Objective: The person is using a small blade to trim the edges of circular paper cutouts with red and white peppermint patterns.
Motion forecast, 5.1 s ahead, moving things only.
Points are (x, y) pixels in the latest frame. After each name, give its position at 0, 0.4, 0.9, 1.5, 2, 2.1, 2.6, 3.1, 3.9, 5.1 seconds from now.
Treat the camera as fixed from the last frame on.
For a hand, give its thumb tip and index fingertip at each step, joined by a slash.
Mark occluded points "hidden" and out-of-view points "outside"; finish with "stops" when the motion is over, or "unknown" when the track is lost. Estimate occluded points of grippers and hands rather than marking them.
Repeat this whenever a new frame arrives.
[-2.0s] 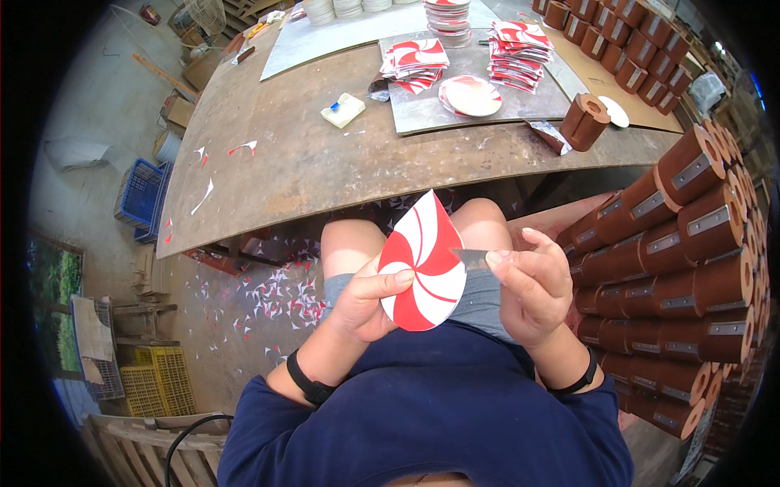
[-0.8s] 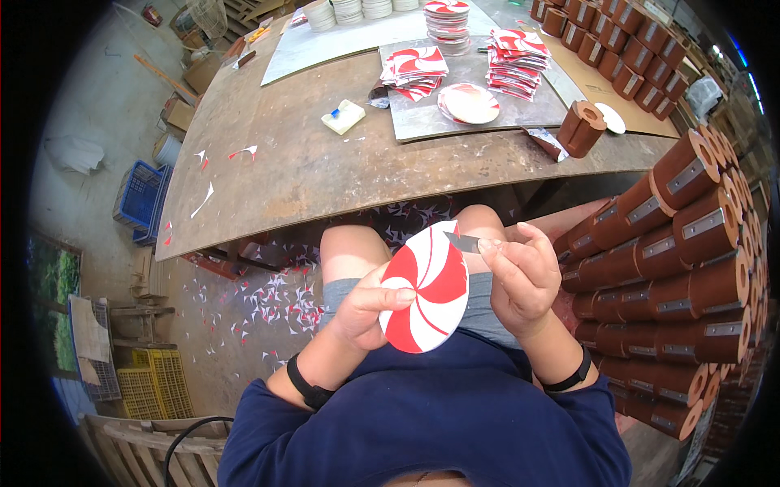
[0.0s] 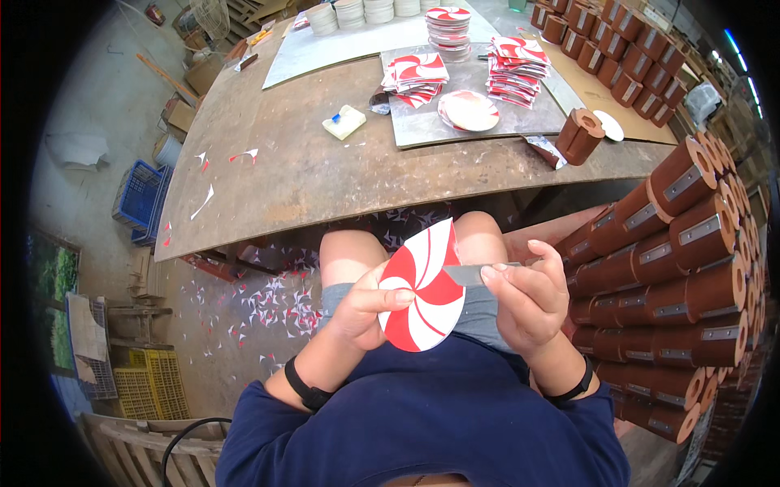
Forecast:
red and white peppermint paper cutout: (422, 289) (422, 289) (418, 299) (423, 323) (416, 278) (412, 265) (419, 271) (420, 288) (421, 301) (425, 148)
small metal blade: (477, 274) (474, 271) (467, 277) (453, 287) (474, 258) (482, 261) (469, 254) (463, 262) (510, 254) (516, 241)
left hand: (407, 297)/(433, 260) (407, 296)/(435, 259) (403, 308)/(433, 266) (406, 326)/(437, 285) (400, 278)/(413, 245) (397, 270)/(408, 242) (408, 260)/(421, 238) (409, 276)/(426, 246) (408, 299)/(413, 272) (414, 164)/(416, 141)
right hand: (499, 283)/(488, 276) (496, 281)/(486, 274) (493, 288)/(481, 274) (488, 294)/(471, 280) (483, 266)/(479, 260) (484, 265)/(479, 257) (493, 267)/(480, 256) (488, 280)/(476, 262) (509, 262)/(506, 256) (521, 252)/(522, 243)

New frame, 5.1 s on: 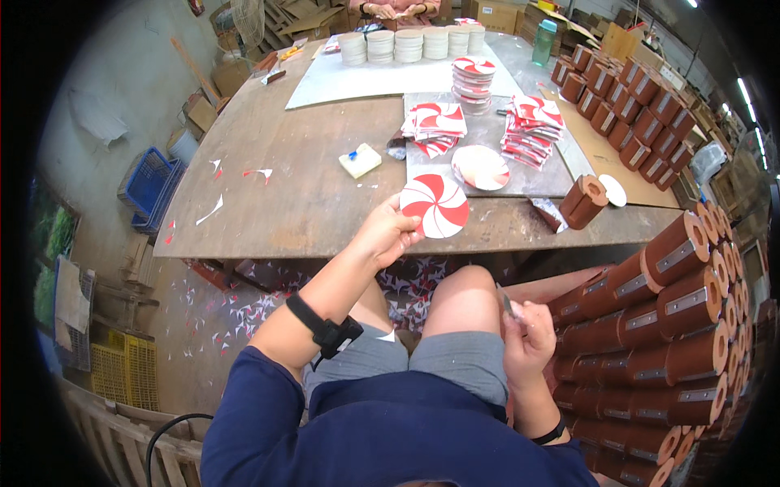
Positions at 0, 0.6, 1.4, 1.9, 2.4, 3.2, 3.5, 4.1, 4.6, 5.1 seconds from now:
red and white peppermint paper cutout: (434, 206) (479, 164) stops
small metal blade: (508, 307) (512, 310) (498, 290) (501, 295) (505, 291) (489, 193) (497, 214) (498, 312) (494, 317) (488, 307)
red and white peppermint paper sheet: (438, 118) (438, 118) (441, 116) (440, 115) (440, 115) (413, 123) (378, 177) (423, 278) (424, 314) (424, 318)
left hand: (421, 220)/(426, 197) (445, 148)/(434, 139) (409, 124)/(403, 128) (415, 131)/(412, 137) (403, 130)/(406, 132) (374, 163)/(382, 142) (385, 204)/(403, 184) (382, 289)/(402, 256) (385, 298)/(398, 271) (376, 325)/(416, 266)
right hand: (512, 316)/(514, 309) (511, 318)/(513, 308) (501, 302)/(504, 290) (505, 307)/(509, 299) (506, 304)/(508, 298) (486, 193)/(484, 191) (497, 221)/(496, 213) (489, 320)/(482, 312) (489, 317)/(474, 310) (480, 306)/(473, 300)

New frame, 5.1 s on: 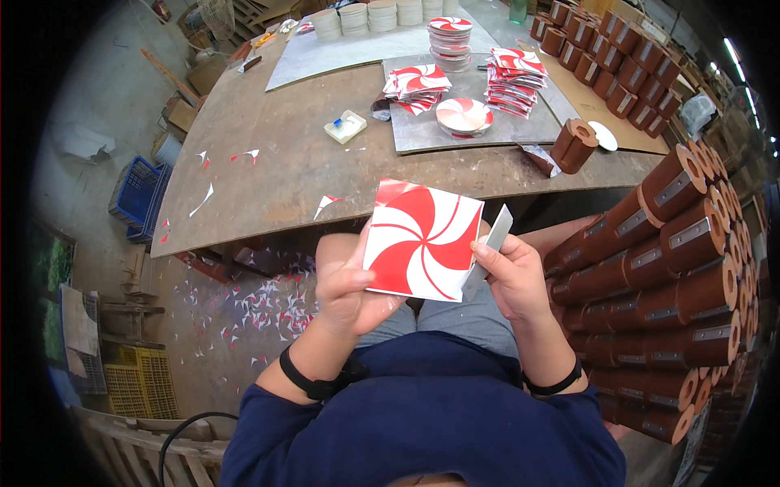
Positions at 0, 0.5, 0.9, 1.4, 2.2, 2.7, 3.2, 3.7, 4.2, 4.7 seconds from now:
small metal blade: (490, 248) (485, 242) (481, 230) (452, 245) (463, 229) (473, 224) (472, 225) (465, 222) stops
red and white peppermint paper sheet: (423, 241) (413, 226) (414, 227) (414, 229) stops
left hand: (376, 271)/(411, 210) (412, 237)/(416, 215) (401, 237)/(422, 209) (401, 236)/(420, 216) (406, 238)/(421, 218) (414, 249)/(419, 216) (414, 252)/(416, 214) (409, 252)/(413, 214) (407, 250)/(407, 213) (414, 253)/(415, 213)
right hand: (482, 247)/(474, 243) (485, 243)/(472, 235) (487, 246)/(490, 226) (468, 269)/(458, 252) (477, 254)/(469, 231) (489, 245)/(483, 228) (490, 246)/(483, 231) (487, 241)/(480, 224) stops

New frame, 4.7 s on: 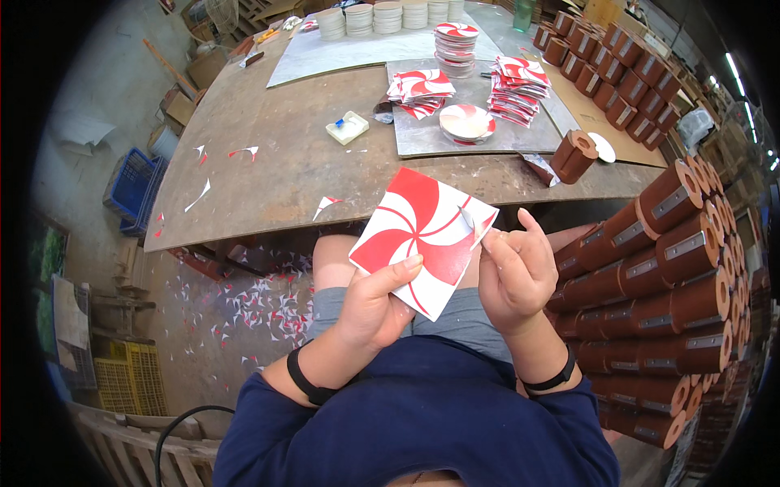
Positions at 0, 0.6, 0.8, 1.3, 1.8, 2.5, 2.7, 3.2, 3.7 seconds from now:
small metal blade: (472, 223) (476, 224) (502, 240) (517, 217) (487, 238) (483, 238) (481, 243) (472, 251) (459, 253)
red and white peppermint paper sheet: (420, 240) (421, 241) (432, 256) (424, 247) (426, 249) (434, 267) (433, 272) (441, 294) (444, 305)
left hand: (420, 258)/(421, 219) (424, 261)/(424, 221) (434, 276)/(434, 232) (419, 255)/(434, 226) (415, 256)/(436, 236) (425, 279)/(441, 241) (425, 284)/(440, 243) (428, 307)/(448, 256) (426, 317)/(454, 270)
right hand: (488, 245)/(487, 232) (494, 244)/(492, 235) (496, 240)/(495, 233) (516, 229)/(524, 219) (495, 256)/(489, 238) (495, 252)/(491, 238) (494, 252)/(493, 246) (491, 259)/(487, 253) (484, 265)/(478, 257)

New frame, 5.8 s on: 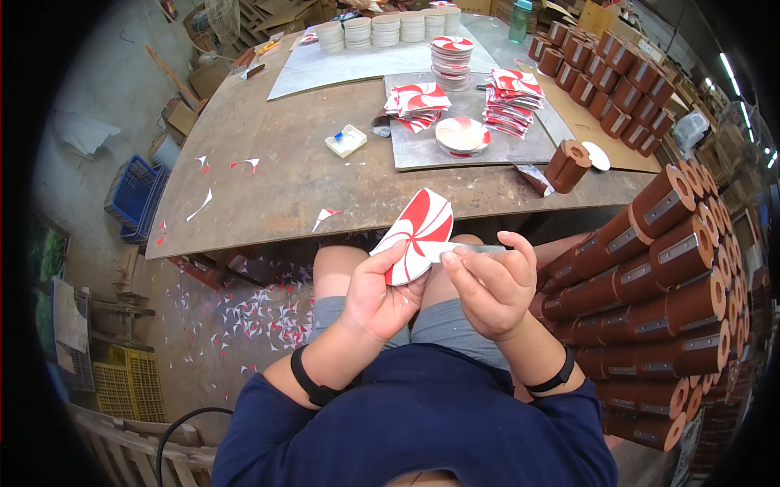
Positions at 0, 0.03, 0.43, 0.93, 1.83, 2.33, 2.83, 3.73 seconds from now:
small metal blade: (453, 251) (453, 251) (462, 240) (465, 229) (472, 239) (477, 239) stops
red and white peppermint paper sheet: (416, 236) (416, 236) (412, 232) (411, 232) (415, 236) (416, 237) (418, 239) (431, 264)
left hand: (397, 243)/(422, 225) (398, 242)/(422, 225) (399, 237)/(418, 217) (393, 236)/(418, 218) (398, 242)/(424, 224) (401, 240)/(427, 224) (401, 243)/(426, 225) (416, 265)/(436, 240)
right hand: (462, 276)/(451, 260) (463, 275)/(452, 259) (468, 261)/(458, 246) (483, 247)/(474, 232) (475, 263)/(472, 242) (488, 255)/(478, 243) (488, 263)/(482, 244) (498, 255)/(492, 244)

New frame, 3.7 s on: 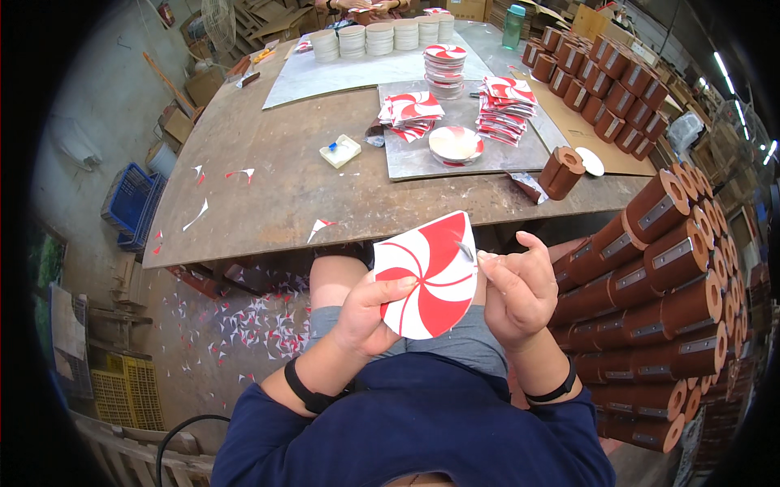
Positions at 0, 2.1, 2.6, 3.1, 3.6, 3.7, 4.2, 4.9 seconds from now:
small metal blade: (473, 254) (474, 267) (462, 302) (496, 266) (481, 251) (457, 265) (449, 264) (448, 280)
red and white peppermint paper sheet: (424, 279) (431, 303) (411, 286) (405, 263) (406, 263) stops
left hand: (410, 280)/(429, 255) (428, 302)/(431, 264) (417, 275)/(409, 247) (379, 249)/(398, 238) (394, 263)/(414, 243) (396, 263)/(418, 245) (396, 264)/(417, 249) (394, 275)/(417, 248)
right hand: (491, 270)/(484, 259) (472, 274)/(474, 265) (465, 305)/(465, 294) (505, 257)/(499, 257) (481, 271)/(484, 255) (469, 277)/(466, 264) (467, 284)/(461, 268) (469, 290)/(460, 285)

